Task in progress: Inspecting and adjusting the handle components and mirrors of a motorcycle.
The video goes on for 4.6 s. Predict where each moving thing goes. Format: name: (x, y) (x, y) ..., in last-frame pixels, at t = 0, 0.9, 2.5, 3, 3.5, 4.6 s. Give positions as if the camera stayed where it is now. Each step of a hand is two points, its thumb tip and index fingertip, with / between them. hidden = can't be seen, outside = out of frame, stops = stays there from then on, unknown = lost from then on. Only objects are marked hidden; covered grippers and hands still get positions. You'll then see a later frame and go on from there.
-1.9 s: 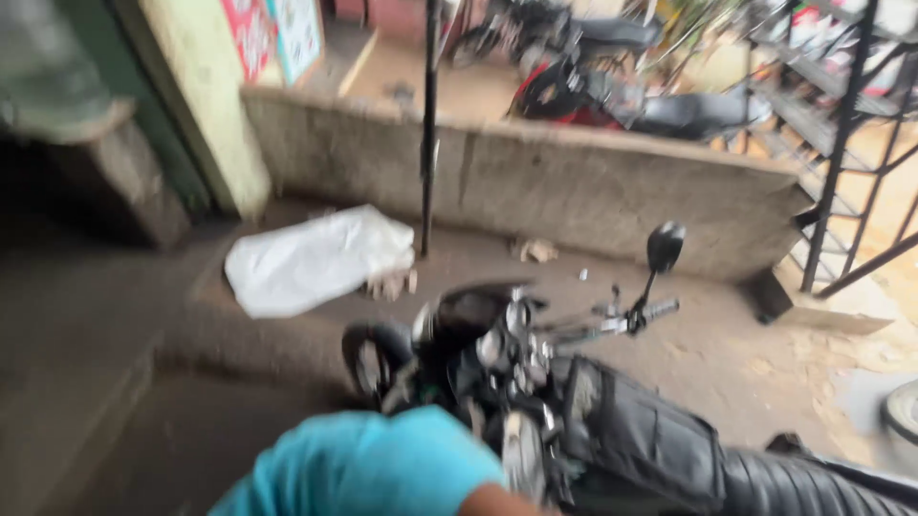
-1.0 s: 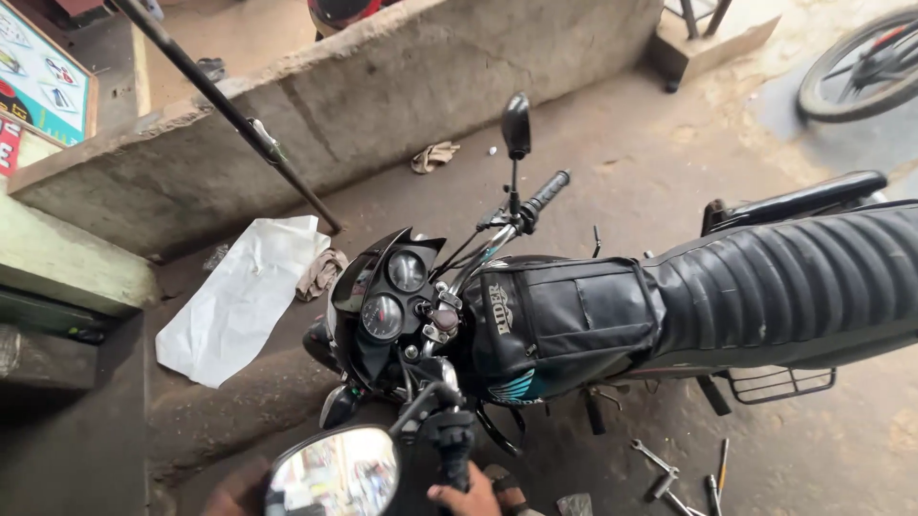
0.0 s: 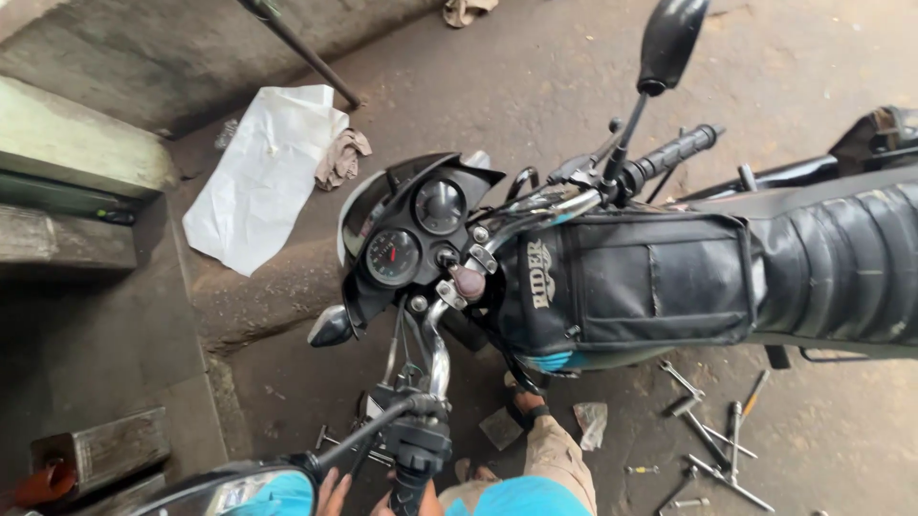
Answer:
left hand: (369, 476)/(363, 458) outside unknown
right hand: (379, 505)/(396, 462) outside (855, 246)/(894, 218) (877, 264)/(903, 254) outside (642, 365)/(618, 322)

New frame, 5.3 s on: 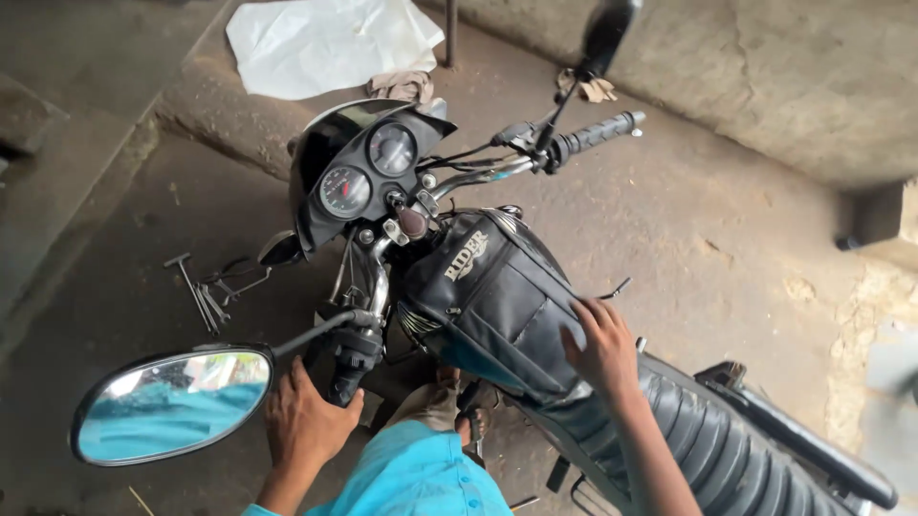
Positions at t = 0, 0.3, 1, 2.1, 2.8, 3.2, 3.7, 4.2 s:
black motorcycle: (488, 287) (477, 281) (481, 283) (494, 323) (491, 288) (495, 285) (496, 278) (500, 276)
left hand: (360, 394)/(293, 356) (363, 397)/(299, 361) (356, 391)/(293, 352) (344, 384)/(281, 365) (356, 388)/(295, 367) stops
right hand: (560, 329)/(567, 303) (418, 220)/(434, 212) (488, 261)/(491, 254) (653, 411)/(677, 390) (553, 174)/(568, 116) (549, 162)/(566, 107) stops

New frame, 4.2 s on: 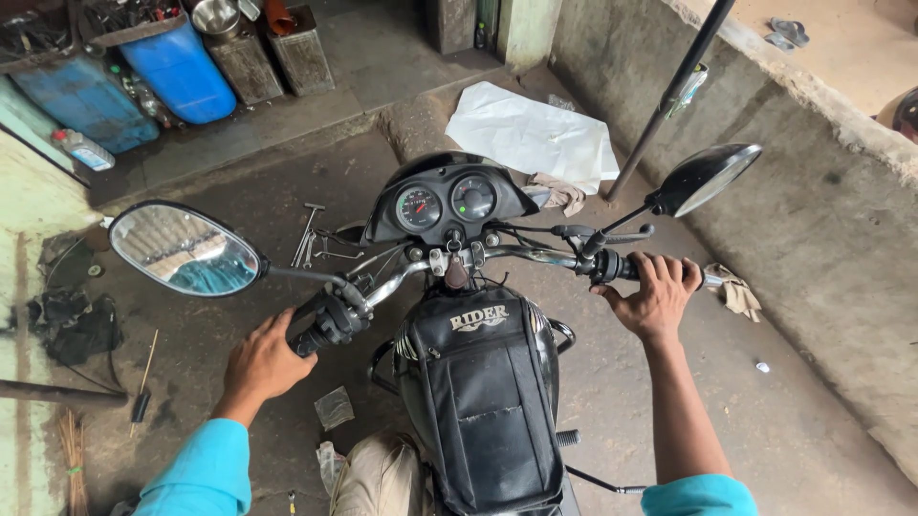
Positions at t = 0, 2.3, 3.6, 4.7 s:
black motorcycle: (482, 351) (480, 360) (480, 369) (456, 365)
oval rear-view mirror: (184, 249) (184, 249) (261, 244) (329, 151)
left hand: (309, 356)/(287, 305) (343, 349)/(316, 298) (210, 236)/(256, 225) (338, 342)/(325, 318)

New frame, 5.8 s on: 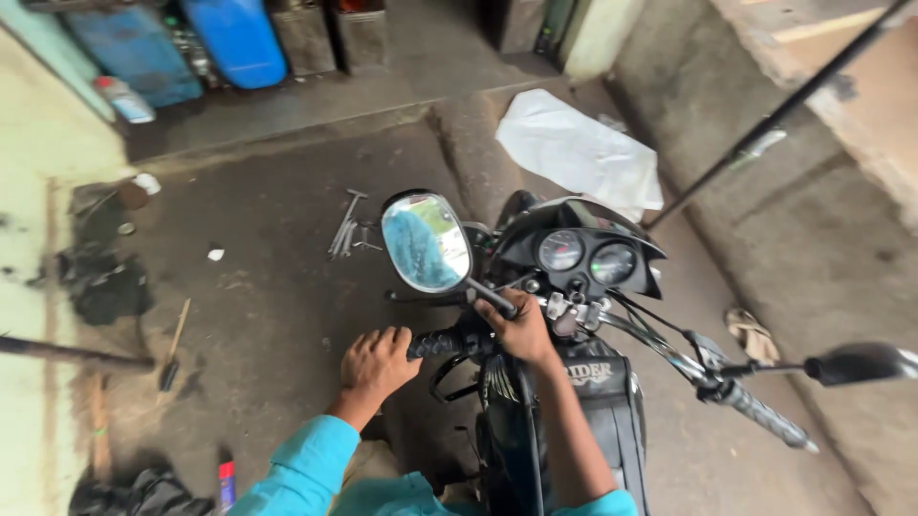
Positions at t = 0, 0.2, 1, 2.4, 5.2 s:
black motorcycle: (581, 398) (582, 405) (567, 417) (553, 377) (553, 377)
oval rear-view mirror: (426, 242) (438, 245) (440, 279) (409, 259) hidden
left hand: (415, 350)/(404, 331) (423, 353)/(413, 329) (410, 363)/(404, 342) (346, 240)/(371, 211) unknown
right hand: (481, 302)/(496, 314) (492, 303)/(502, 310) (493, 324)/(497, 321) (552, 426)/(576, 408) (359, 303)/(368, 305)

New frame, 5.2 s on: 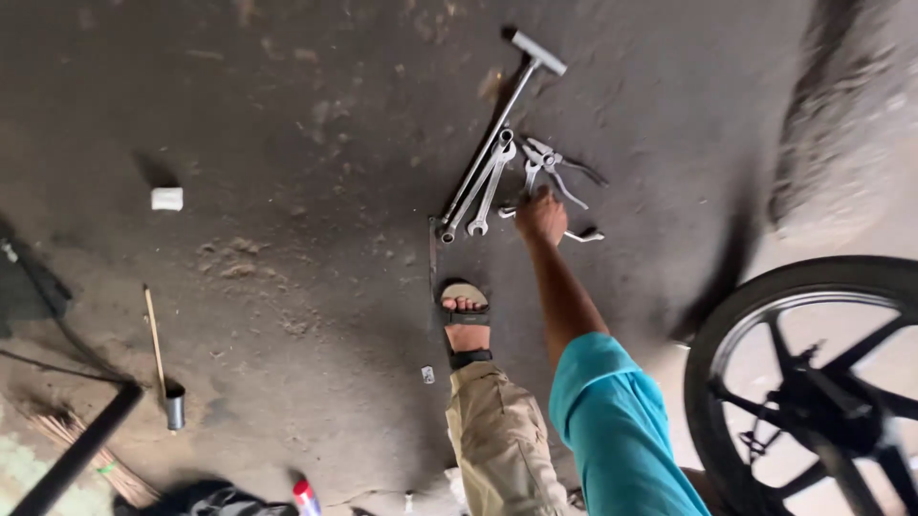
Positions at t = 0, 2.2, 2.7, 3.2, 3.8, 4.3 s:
black motorcycle: (818, 394) (818, 394) outside (700, 510) (704, 422) (712, 405)
right hand: (520, 197)/(530, 198) outside outside outside outside outside

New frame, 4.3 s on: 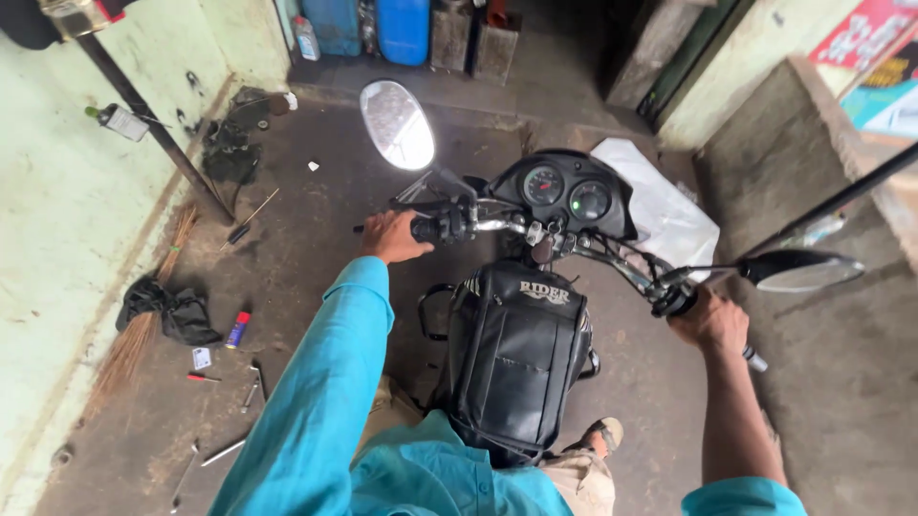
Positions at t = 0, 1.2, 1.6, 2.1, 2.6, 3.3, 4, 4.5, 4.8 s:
small steel spanner: hidden hidden hidden hidden (627, 354) (488, 194) (477, 189) (482, 190) (474, 228)
left hand: (426, 241)/(412, 215) (348, 99)/(383, 90) (349, 89)/(393, 81) (348, 98)/(384, 90) (416, 211)/(396, 216) stops
right hand: (670, 316)/(694, 295) (660, 315)/(680, 296) (654, 317)/(674, 305) (658, 312)/(678, 295) (613, 346)/(605, 351) (495, 207)/(487, 193) (488, 198)/(474, 195) (488, 209)/(485, 205) (471, 235)/(478, 228)

